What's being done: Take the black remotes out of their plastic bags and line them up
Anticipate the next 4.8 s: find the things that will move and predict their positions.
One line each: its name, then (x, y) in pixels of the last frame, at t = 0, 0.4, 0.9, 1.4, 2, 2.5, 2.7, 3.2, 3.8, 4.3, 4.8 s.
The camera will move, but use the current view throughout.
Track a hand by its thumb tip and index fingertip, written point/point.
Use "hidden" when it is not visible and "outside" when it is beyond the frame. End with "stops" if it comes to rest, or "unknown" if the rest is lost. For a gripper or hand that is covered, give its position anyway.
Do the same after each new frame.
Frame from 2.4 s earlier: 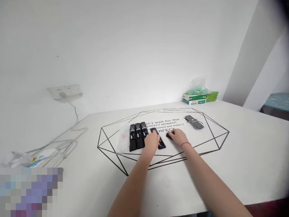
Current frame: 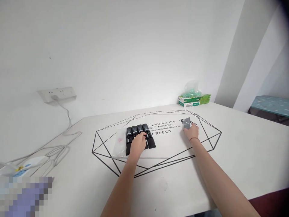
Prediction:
black remote control: (187, 125) (161, 129) (138, 124) (144, 137) (152, 131) (151, 133) (153, 132) (158, 123) (156, 124) (156, 124) (160, 132)
black battery cover: hidden hidden hidden hidden hidden hidden hidden hidden (160, 132) (159, 132) (170, 130)
clear plastic bag: (187, 125) (162, 132) (140, 127) (129, 115) (117, 138) (121, 142) stops
left hand: (144, 137)/(147, 135) (150, 133)/(152, 135) (139, 127)/(142, 126) (136, 124)/(135, 120) (117, 133)/(118, 134) (120, 137)/(117, 135) (118, 136)/(117, 134) (159, 126)/(160, 127) stops
right hand: (184, 128)/(189, 125) (162, 129)/(161, 131) (147, 140)/(148, 139) (144, 155)/(144, 146) (157, 143)/(158, 140) (156, 145)/(157, 142) (154, 143)/(157, 142) (160, 133)/(159, 126) (160, 128)/(158, 133) (159, 129)/(158, 133) (169, 126)/(167, 129)

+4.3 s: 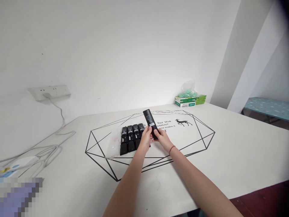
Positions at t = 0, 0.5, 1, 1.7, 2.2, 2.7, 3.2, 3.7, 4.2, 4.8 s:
black remote control: (151, 124) (155, 132) (158, 140) (151, 134) (149, 131) stops
black battery cover: (154, 133) (165, 131) (166, 133) (164, 135) (155, 144) (153, 141) (153, 142) stops
right hand: (153, 130)/(152, 133) (164, 126)/(162, 129) (164, 132)/(165, 133) (165, 136)/(163, 134) (157, 148)/(153, 140) (152, 145)/(151, 139) (158, 141)/(159, 143) (158, 140)/(160, 144) (157, 139)/(159, 143) (151, 150)/(152, 142)

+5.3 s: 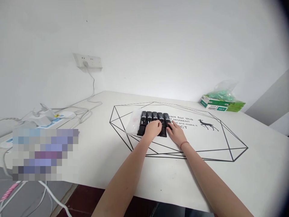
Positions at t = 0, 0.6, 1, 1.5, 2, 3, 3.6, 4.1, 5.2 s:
black remote control: (168, 121) (170, 120) (166, 111) (170, 113) (162, 120) (152, 131) (153, 129) (155, 124) (157, 124)
black battery cover: (170, 127) (173, 125) (167, 120) hidden hidden hidden hidden hidden hidden
clear plastic bag: (134, 122) (134, 122) (134, 122) (134, 122) (134, 122) (134, 112) (134, 108) (142, 106) (143, 107)
left hand: (161, 123)/(162, 126) (163, 123)/(163, 124) (169, 119)/(168, 115) (168, 119)/(165, 118) (134, 118)/(132, 119) (131, 106)/(132, 106) (136, 104)/(131, 101) (145, 105)/(147, 105) (147, 106)/(145, 103)
right hand: (168, 128)/(168, 124) (171, 126)/(174, 125) (166, 125)/(166, 122) (167, 126)/(168, 120) (163, 130)/(163, 131) (154, 136)/(155, 138) (158, 136)/(156, 132) (160, 130)/(159, 128) (162, 130)/(161, 127)

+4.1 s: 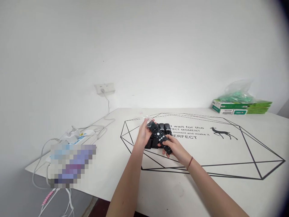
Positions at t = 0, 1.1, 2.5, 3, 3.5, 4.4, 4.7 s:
black remote control: (159, 137) (161, 136) (153, 139) (162, 122) (165, 125) (170, 126) (173, 126)
clear plastic bag: (146, 121) (148, 121) (148, 129) (164, 125) (166, 128) (169, 126) (173, 126)
left hand: (147, 119)/(150, 119) (150, 121)/(149, 118) (145, 120)/(147, 122) (169, 128)/(171, 127) (172, 137)/(174, 130) (166, 127)/(167, 128) (170, 131)/(168, 127)
right hand: (163, 143)/(163, 140) (165, 142)/(164, 139) (161, 153)/(156, 138) (168, 138)/(167, 128) (172, 139)/(168, 127) (173, 136)/(169, 128) (174, 133)/(176, 126)

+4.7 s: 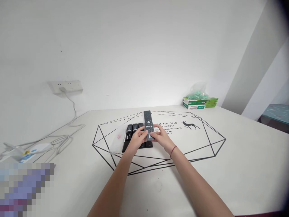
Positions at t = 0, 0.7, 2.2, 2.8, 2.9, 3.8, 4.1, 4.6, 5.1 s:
black remote control: (149, 125) (171, 130) stops
black battery cover: (149, 144) (149, 144) (149, 142) (152, 138) (150, 136) (151, 134) (148, 132) hidden hidden
clear plastic bag: (149, 126) (171, 130) stops
left hand: (147, 130)/(146, 127) (148, 137)/(150, 136) (147, 138)/(149, 137) (144, 137)/(146, 136) (145, 137)/(146, 136) (147, 135)/(148, 135) (149, 133)/(146, 128) (139, 131)/(141, 130) (120, 137)/(118, 138)
right hand: (151, 132)/(152, 126) (171, 137)/(173, 130) (150, 146)/(151, 133) (151, 145)/(151, 137) (151, 142)/(152, 133) (152, 135)/(155, 135) (148, 137)/(150, 135) (152, 140)/(150, 136) (152, 144)/(150, 142)

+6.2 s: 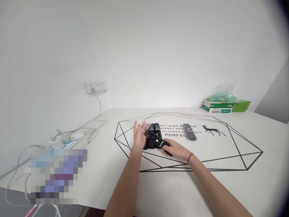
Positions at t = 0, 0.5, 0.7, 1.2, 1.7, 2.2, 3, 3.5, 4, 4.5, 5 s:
black remote control: (158, 141) (159, 137) (159, 135) (153, 139) (158, 124) (150, 122) (147, 123) (160, 123) (160, 123) (163, 124) (163, 125)
clear plastic bag: (144, 128) (149, 121) (150, 120) (148, 129) (159, 125) (152, 124) (150, 125) (161, 126) (162, 125) (163, 125) (165, 125)
left hand: (139, 123)/(137, 121) (151, 124)/(154, 123) (151, 123)/(157, 125) (146, 122)/(149, 122) (159, 126)/(162, 128) (155, 124)/(158, 123) (153, 124)/(157, 123) (158, 125)/(165, 127) unknown
right hand: (164, 148)/(164, 149) (162, 140)/(162, 145) (161, 139)/(161, 142) (160, 150)/(156, 147) (164, 139)/(162, 129) (167, 136)/(167, 132) (162, 138)/(164, 140) (165, 138)/(167, 130) (164, 139)/(165, 126) (167, 140)/(162, 129) (170, 135)/(168, 127)

